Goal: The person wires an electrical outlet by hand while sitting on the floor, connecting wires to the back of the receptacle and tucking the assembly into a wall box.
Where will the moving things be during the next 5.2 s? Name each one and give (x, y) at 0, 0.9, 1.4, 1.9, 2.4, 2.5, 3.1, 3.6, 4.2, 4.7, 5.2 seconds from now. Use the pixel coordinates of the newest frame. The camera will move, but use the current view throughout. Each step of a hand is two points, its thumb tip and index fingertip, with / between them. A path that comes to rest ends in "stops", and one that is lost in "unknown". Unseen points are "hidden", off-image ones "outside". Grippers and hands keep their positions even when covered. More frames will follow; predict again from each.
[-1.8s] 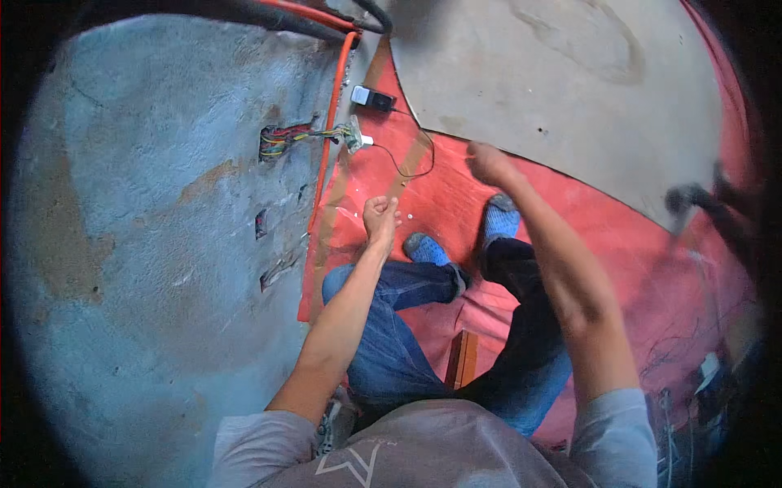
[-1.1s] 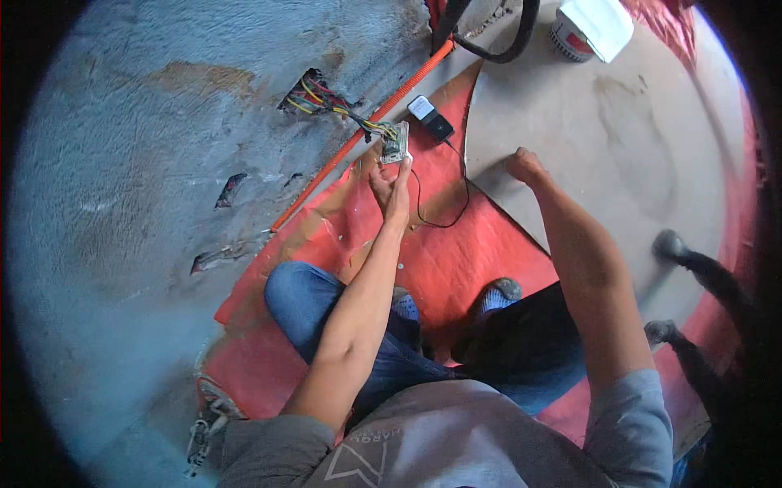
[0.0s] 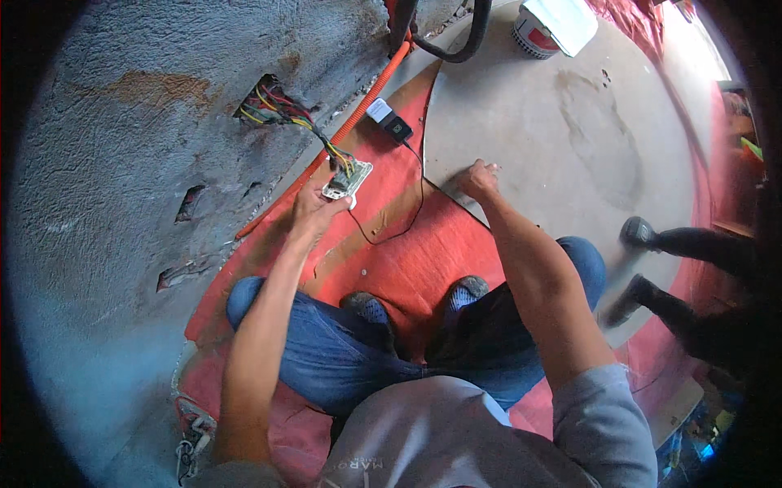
white electrical outlet receptacle: (348, 179) (357, 168) (355, 170) (358, 166) (362, 158) (362, 158) (357, 156) (358, 155) (358, 161) stops
white charger plug: (351, 201) (361, 188) (359, 190) (364, 187) (365, 180) (365, 180) (357, 181) (354, 179) (356, 186) stops
black charging cable: (414, 217) (414, 217) (414, 217) (417, 219) (436, 197) (436, 197) (436, 197) (436, 197) (436, 197) (436, 197) (421, 218)
left hand: (350, 196)/(341, 179) (359, 186)/(346, 167) (360, 187)/(350, 169) (357, 183)/(350, 180) (353, 171)/(341, 186) (355, 170)/(346, 182) (346, 168)/(338, 184) (348, 165)/(337, 181) (353, 171)/(328, 190) (352, 174)/(330, 190) (355, 178)/(342, 181)
right hand: (465, 175)/(481, 161) (461, 171)/(478, 162) (425, 165)/(414, 140) (427, 164)/(423, 149) (374, 179)/(357, 188) (371, 180)/(357, 187) (361, 184)/(353, 187) (360, 180)/(350, 186) (378, 182)/(367, 183) (391, 176)/(388, 175) (415, 155)/(420, 144)

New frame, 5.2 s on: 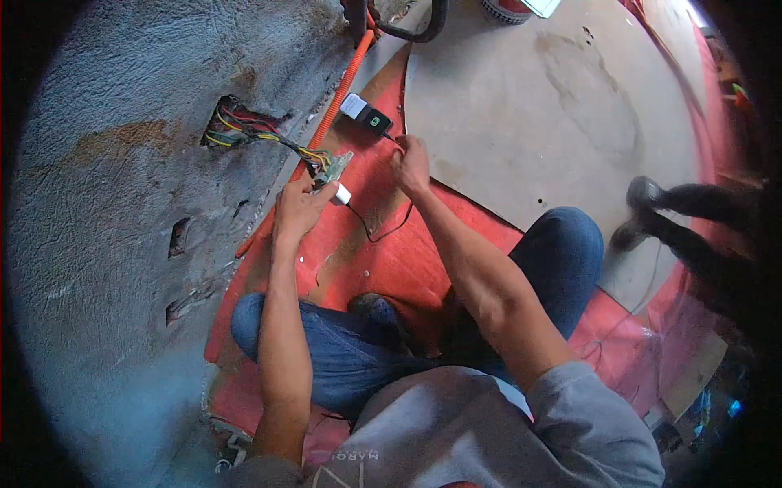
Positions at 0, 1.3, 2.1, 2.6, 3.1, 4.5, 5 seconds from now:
right hand: (397, 145)/(401, 133) (409, 142)/(407, 135) (405, 146)/(400, 137) (407, 144)/(403, 138) (408, 143)/(404, 138) (408, 141)/(408, 136) (376, 135)/(389, 109)

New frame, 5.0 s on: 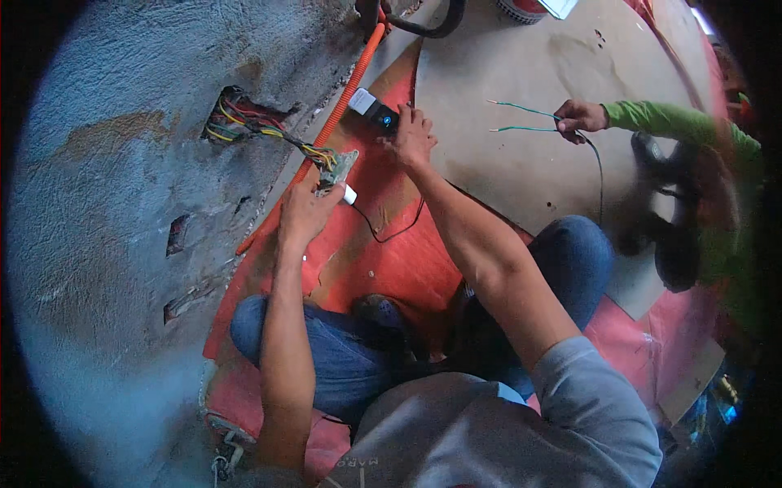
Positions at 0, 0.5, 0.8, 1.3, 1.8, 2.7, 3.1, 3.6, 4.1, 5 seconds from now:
white electrical outlet receptacle: (338, 168) (334, 166) (338, 159) (347, 143) stops
black smartphone: (374, 111) (386, 132) (398, 150) (389, 192) (374, 192) (330, 163) (356, 176) (367, 185) (369, 185) (376, 179)
white charger plug: (348, 194) (345, 190) hidden hidden hidden (354, 167) stops
black charging cable: (415, 218) (424, 224) (444, 226) (446, 232) (431, 240) (427, 245) (420, 245) (421, 250) (421, 248) (423, 242)
left hand: (345, 180)/(330, 188) (340, 178)/(315, 176) (381, 197)/(369, 132) (408, 214)/(399, 170) (393, 208)/(384, 162) (346, 167)/(323, 132) (370, 182)/(356, 139) (366, 182)/(366, 144) (364, 183)/(366, 147) (353, 208)/(346, 147)
right hand: (387, 133)/(402, 107) (388, 137)/(399, 138) (416, 160)/(428, 158) (485, 146)/(466, 155) (433, 193)/(432, 201) (417, 193)/(414, 210) (394, 195)/(397, 213) (396, 199)/(401, 218) (392, 191)/(399, 202) (398, 204)/(404, 159)

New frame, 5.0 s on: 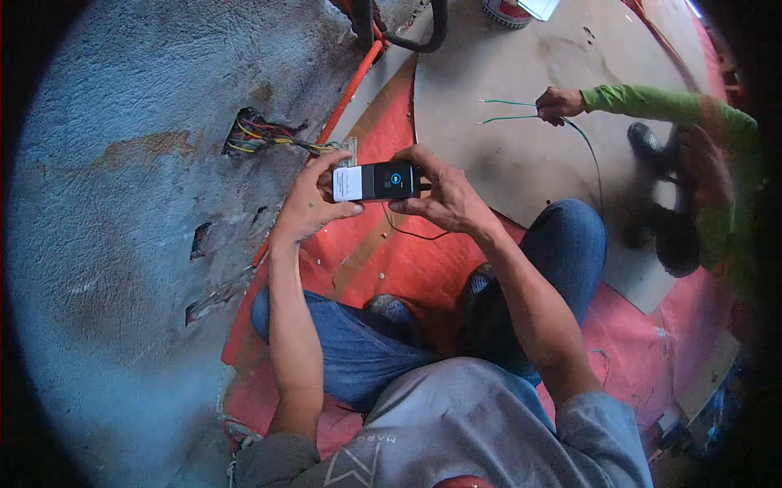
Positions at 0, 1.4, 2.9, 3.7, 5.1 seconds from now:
black smartphone: (376, 182) (370, 185) (417, 144) (406, 128) (409, 130)
black charging cable: (423, 237) hidden (429, 237) (459, 210) (459, 210)
left hand: (358, 208)/(350, 156) (371, 206)/(373, 169) (214, 150)/(165, 137) (223, 151)/(172, 131) (220, 152)/(169, 137)
right hand: (397, 202)/(400, 163) (399, 197)/(396, 166) (421, 168)/(439, 145) (423, 135)/(425, 120) (318, 458)/(311, 453)

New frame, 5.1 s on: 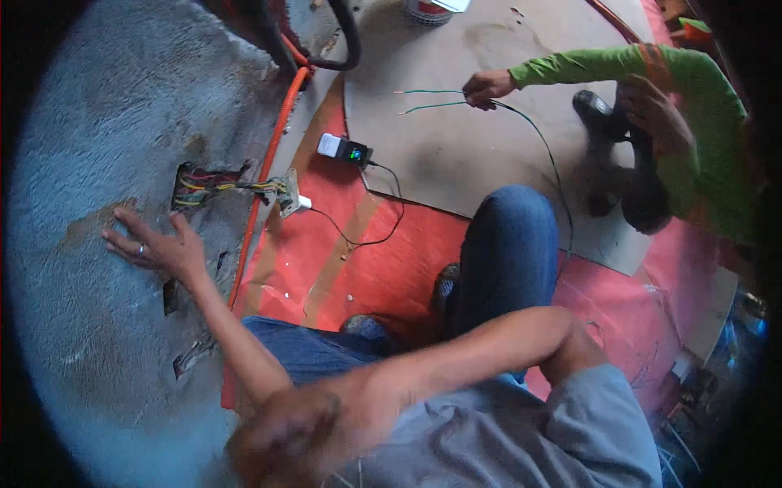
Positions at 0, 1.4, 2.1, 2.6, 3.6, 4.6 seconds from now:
white charger plug: (303, 204) hidden (313, 205) (295, 218) (296, 215) (313, 215)
left hand: (169, 207)/(119, 202) (300, 198)/(275, 193) (296, 195)/(298, 205) (255, 203)/(281, 202) (251, 203)/(281, 199) (294, 206)/(300, 213)
right hand: (293, 483)/(290, 480) (362, 443)/(362, 433) (364, 444)/(354, 429) (366, 433)/(355, 427) (359, 430)/(343, 419) (356, 423)/(358, 405)

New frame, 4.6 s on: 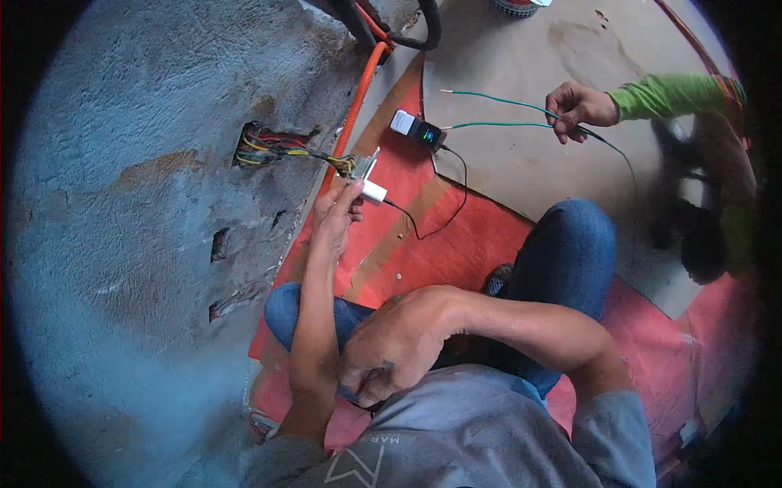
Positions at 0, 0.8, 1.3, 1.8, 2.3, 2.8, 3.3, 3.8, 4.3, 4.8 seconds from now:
left hand: (357, 179)/(362, 187) (372, 183)/(368, 186) stops
right hand: (368, 404)/(376, 386) (368, 372)/(375, 358) (331, 374)/(332, 362) (346, 377)/(352, 365) (351, 374)/(357, 361) (351, 371)/(356, 359) (350, 367)/(354, 355) (351, 366)/(356, 354) stops

